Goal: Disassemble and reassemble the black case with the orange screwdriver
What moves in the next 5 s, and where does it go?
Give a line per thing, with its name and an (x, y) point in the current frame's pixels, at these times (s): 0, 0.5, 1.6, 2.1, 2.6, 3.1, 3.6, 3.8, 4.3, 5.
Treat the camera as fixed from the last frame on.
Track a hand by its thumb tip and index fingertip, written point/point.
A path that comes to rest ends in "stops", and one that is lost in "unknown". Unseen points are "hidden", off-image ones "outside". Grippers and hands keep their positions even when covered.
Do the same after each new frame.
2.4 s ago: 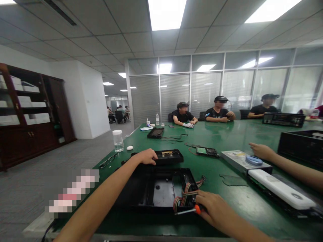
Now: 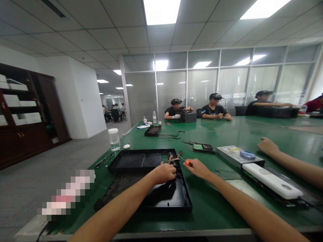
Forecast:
orange-handled screwdriver: (187, 162) (187, 162) (188, 163) (188, 161) (187, 155) (192, 162) (191, 162) (190, 162) (179, 162) (185, 160)
left hand: (172, 177)/(170, 178) (170, 178)/(171, 178) (177, 178)/(178, 179) (182, 177)/(181, 176) (179, 178)/(181, 179) (180, 177)/(181, 176) stops
right hand: (184, 164)/(188, 169) (185, 165)/(187, 169) (185, 165)/(188, 169) (186, 164)/(189, 168) (195, 157)/(192, 154) (194, 154)/(194, 156) (194, 154)/(194, 157) (190, 156)/(192, 158) (174, 159)/(179, 157) (181, 154)/(188, 156)

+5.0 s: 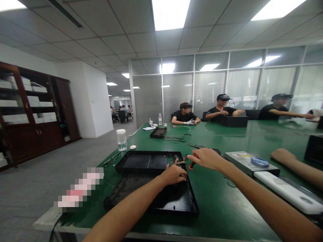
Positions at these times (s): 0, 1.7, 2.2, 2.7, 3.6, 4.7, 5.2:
orange-handled screwdriver: (193, 163) (205, 239) (187, 203) (191, 188) (197, 167) (192, 171) (193, 170)
black case half with ribbon cables: (150, 163) (151, 162) (154, 152) (157, 173) (156, 189) (152, 189) (152, 189)
black case half with gold connector board: (153, 194) (159, 199) (157, 181) (158, 174) (160, 161) stops
left hand: (186, 181)/(187, 179) (154, 172)/(153, 170) (159, 163)/(161, 159) (159, 194)/(161, 191) (155, 215)/(153, 204) (168, 172)/(169, 172) (171, 172)/(171, 173)
right hand: (189, 157)/(196, 159) (208, 231)/(206, 233) (195, 205)/(192, 202) unknown

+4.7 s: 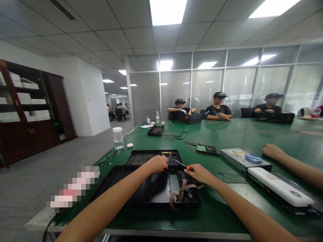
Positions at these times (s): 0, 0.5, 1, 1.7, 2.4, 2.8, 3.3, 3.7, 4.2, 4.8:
orange-handled screwdriver: (188, 168) (188, 167) (192, 163) (195, 160) (198, 163) (193, 163) (183, 160) (183, 157) (185, 159) (181, 160)
left hand: (164, 170)/(165, 170) (167, 170)/(167, 170) (176, 169)/(179, 170) (178, 171)/(181, 172) stops
right hand: (185, 170)/(190, 176) (186, 170)/(189, 175) (188, 165)/(192, 171) (191, 162)/(195, 167) (201, 155)/(202, 158) (198, 157)/(198, 159) (185, 155)/(182, 152) (184, 152)/(184, 152) (186, 153)/(185, 153) (181, 155)/(184, 154)

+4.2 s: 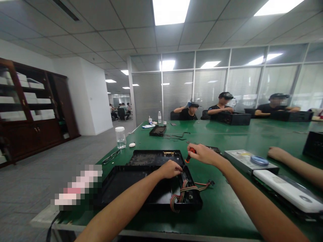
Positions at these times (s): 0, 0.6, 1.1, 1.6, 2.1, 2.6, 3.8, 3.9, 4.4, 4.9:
orange-handled screwdriver: (188, 159) (185, 160) (182, 158) (198, 164) (203, 156) (195, 203) hidden hidden (198, 159) (187, 163)
black case half with ribbon cables: (150, 187) (150, 187) (150, 187) (150, 187) (150, 187) (148, 188) (152, 153) (152, 151) (151, 158) (151, 158)
black case half with gold connector board: (156, 159) (156, 159) (156, 159) (156, 159) (156, 159) (156, 159) (156, 160) (157, 168) (157, 182) (156, 186)
left hand: (180, 173)/(183, 172) (180, 173)/(183, 174) (180, 173)/(182, 173) (179, 172)/(183, 173) (170, 174)/(171, 175) (168, 157)/(162, 159) (161, 174)/(162, 173) (159, 183)/(160, 182) (163, 175)/(160, 167) (159, 172)/(159, 163)
right hand: (190, 153)/(189, 153) (185, 155)/(187, 154) (178, 150)/(184, 150) (205, 153)/(204, 159) (197, 157)/(199, 159) (197, 198)/(199, 198) (186, 170)/(185, 167) (191, 167)/(188, 162) (198, 162)/(194, 158) (188, 167)/(189, 169)

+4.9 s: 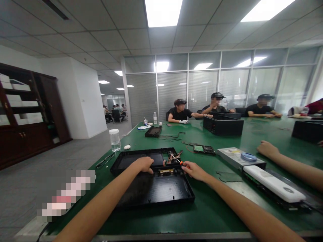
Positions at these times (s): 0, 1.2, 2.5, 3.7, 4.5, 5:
orange-handled screwdriver: (182, 163) (186, 160) (190, 161) (186, 157) (197, 155) (202, 221)
black case half with gold connector board: (151, 188) (149, 188) (149, 188) (149, 188) (149, 188) (153, 196)
left hand: (154, 174)/(154, 165) (179, 173)/(181, 175) (179, 172)/(181, 171) (179, 173)/(181, 170) (179, 172)/(177, 172) (151, 172)/(152, 167)
right hand: (183, 167)/(183, 169) (190, 162)/(188, 157) (191, 153)/(193, 156) (186, 148)/(190, 153) (190, 156)/(192, 164) (206, 217)/(201, 216)

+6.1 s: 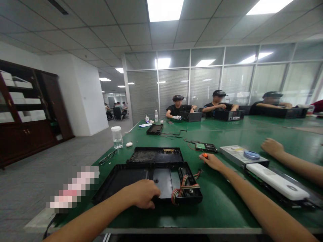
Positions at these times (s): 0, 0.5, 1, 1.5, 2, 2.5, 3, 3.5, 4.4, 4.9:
orange-handled screwdriver: (205, 155) (193, 166) (189, 162) (189, 160) (194, 153) (196, 149) (193, 157) (190, 160) (180, 152) (180, 152)
left hand: (156, 209)/(156, 201) (156, 169)/(156, 165) (167, 169)/(166, 170) (176, 164)/(176, 164) (179, 168)/(181, 168) stops
right hand: (200, 157)/(201, 161) (195, 167)/(197, 170) (187, 164)/(192, 170) (187, 162)/(192, 167) (192, 156)/(194, 160) (200, 154)/(198, 151) (200, 148)/(199, 152) (192, 152)/(195, 155) (177, 145)/(181, 145) (178, 147)/(182, 147)

